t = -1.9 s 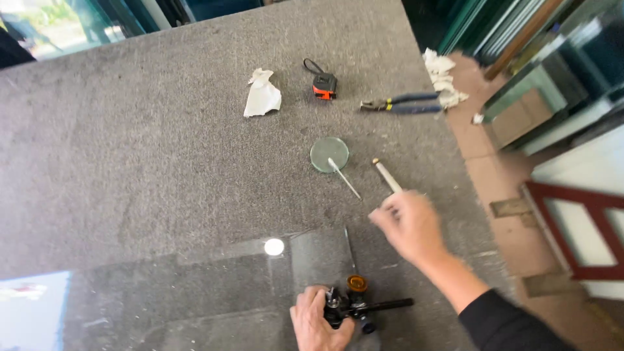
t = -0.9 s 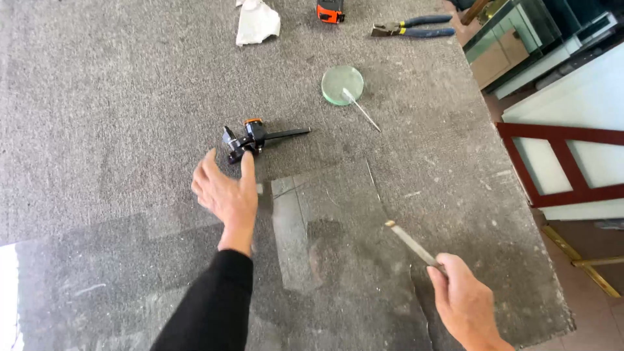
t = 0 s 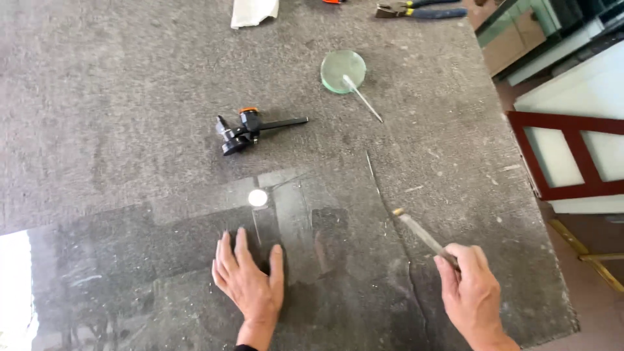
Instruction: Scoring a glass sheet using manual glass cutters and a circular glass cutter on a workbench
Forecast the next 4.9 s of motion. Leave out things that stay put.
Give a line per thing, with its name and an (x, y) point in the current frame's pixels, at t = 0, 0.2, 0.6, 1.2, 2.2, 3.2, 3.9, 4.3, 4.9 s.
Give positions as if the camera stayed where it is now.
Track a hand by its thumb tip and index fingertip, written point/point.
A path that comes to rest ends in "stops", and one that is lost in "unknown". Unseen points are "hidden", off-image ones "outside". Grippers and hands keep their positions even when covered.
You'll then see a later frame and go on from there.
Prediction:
black circular glass cutter with orange cap: (249, 129) (249, 129) (260, 133) (406, 316) (414, 296) (393, 272) (386, 268) (388, 266) (413, 276)
silver pen glass cutter with brass end: (429, 241) (467, 219) (466, 209) (471, 217) stops
left hand: (279, 245)/(242, 227) (250, 165)/(210, 154) (256, 135)/(248, 134) (398, 327)/(384, 311) (405, 309)/(370, 274) (390, 299)/(373, 275) (370, 287)/(369, 276) (375, 290)/(371, 273) (384, 294)/(373, 272)
right hand: (446, 263)/(453, 255) (472, 238)/(482, 235) (468, 226)/(482, 224) (452, 289)/(436, 295) (462, 283)/(457, 290) (406, 217)/(401, 200) (391, 208)/(385, 194) (389, 207)/(384, 194) (458, 234)/(457, 225)

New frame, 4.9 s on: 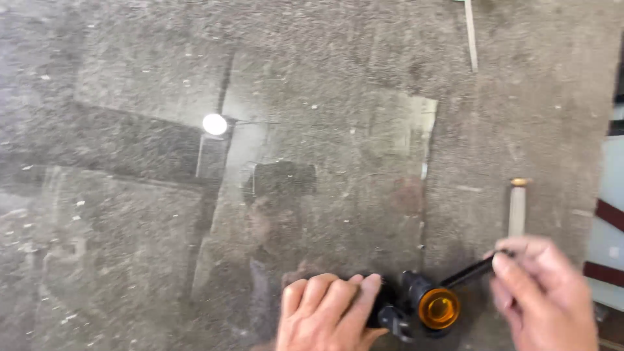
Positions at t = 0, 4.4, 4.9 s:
black circular glass cutter with orange cap: (431, 302) hidden (407, 317)
right hand: (497, 261)/(497, 248) (436, 300)/(438, 308) unknown

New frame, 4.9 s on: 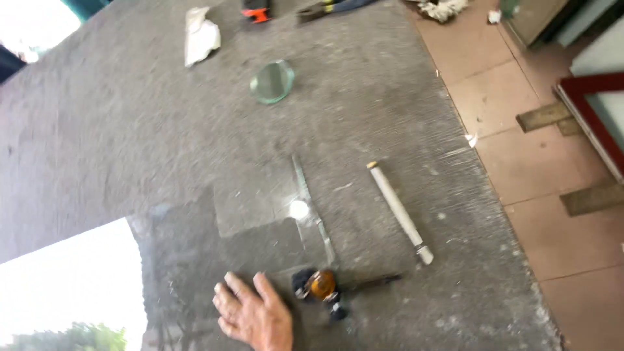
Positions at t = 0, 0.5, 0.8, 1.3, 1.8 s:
white cotton swab applicator: hidden (352, 340) (340, 322) (293, 311) (258, 271)
left hand: (263, 278)/(228, 277) (186, 289)/(163, 281) (182, 287)/(158, 279) stops

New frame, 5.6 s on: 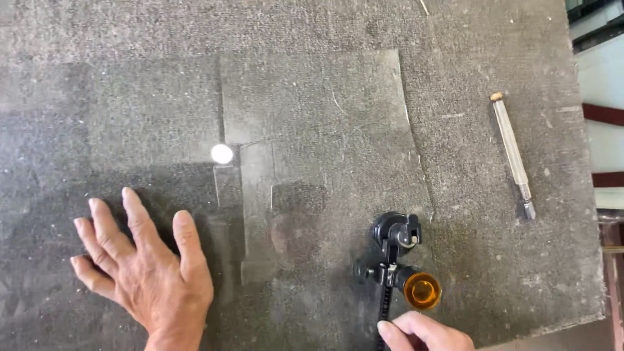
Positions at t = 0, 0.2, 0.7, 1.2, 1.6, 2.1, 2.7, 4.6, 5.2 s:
black circular glass cutter with orange cap: (398, 271) (388, 268) (369, 257) (329, 286) (370, 216) (427, 204) (440, 236) (414, 210) outside
silver pen glass cutter with brass end: (513, 156) (513, 156) (513, 156) (513, 156) (513, 156) (513, 156) (513, 156) (513, 156) (488, 151)
left hand: (184, 219)/(127, 195) (179, 220)/(121, 196) (171, 219)/(113, 196) (176, 217)/(114, 194) (179, 217)/(118, 195) (179, 216)/(117, 193) (184, 218)/(119, 194) (360, 220)/(351, 210) outside
right hand: (375, 323)/(384, 347) (395, 330)/(401, 347) (344, 312)/(368, 321) (331, 284)/(353, 279) (337, 196)/(361, 192) (423, 168)/(450, 194) (470, 246)/(481, 278) (447, 191)/(457, 186) (504, 176)/(516, 181)

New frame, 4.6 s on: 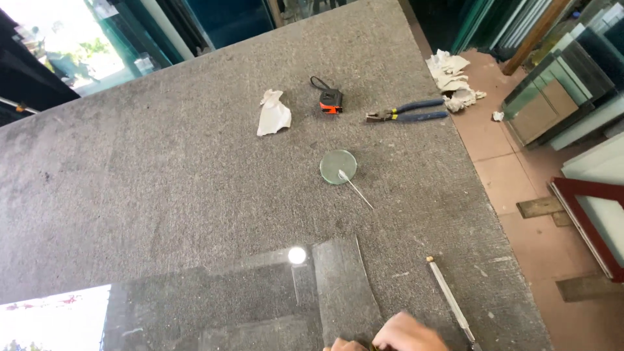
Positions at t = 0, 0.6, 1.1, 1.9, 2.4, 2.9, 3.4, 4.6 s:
black circular glass cutter with orange cap: (375, 347) (277, 201) (272, 201) (272, 201) (272, 201) (273, 198) (290, 244) outside
silver pen glass cutter with brass end: (452, 303) (440, 291) outside outside (451, 350) (453, 280) (443, 281) (444, 286)
left hand: (361, 344)/(352, 336) (276, 212)/(262, 209) (258, 349)/(228, 331) outside/(231, 339) outside/(233, 336) (266, 214)/(252, 210) (295, 263)/(276, 260) outside
right hand: (388, 336)/(393, 332) (451, 315)/(463, 319) outside outside outside (454, 307)/(467, 294) (441, 306)/(457, 299) outside

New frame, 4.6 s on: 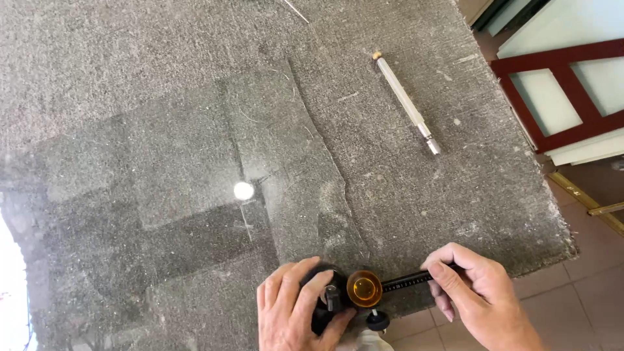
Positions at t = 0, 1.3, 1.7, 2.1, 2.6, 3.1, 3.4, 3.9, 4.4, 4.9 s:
black circular glass cutter with orange cap: (363, 292) (371, 281) (374, 280) (353, 265) (340, 250) (338, 249) (348, 252) (400, 293) (416, 295) (367, 262)
left hand: (354, 308)/(330, 275) (308, 269)/(314, 257) (331, 295)/(319, 262) (328, 295)/(316, 265) (291, 298)/(301, 269) (288, 299)/(299, 268) (321, 293)/(310, 262) (341, 292)/(329, 258) (323, 264)/(329, 257) (321, 256)/(320, 254)
right hand: (430, 269)/(427, 280) (440, 238)/(437, 234) (439, 236)/(439, 226) (373, 189)/(371, 176) (326, 181)/(319, 161) (321, 182)/(314, 164) (340, 177)/(337, 165) (468, 275)/(461, 274) (507, 289)/(496, 273) (394, 185)/(389, 171)

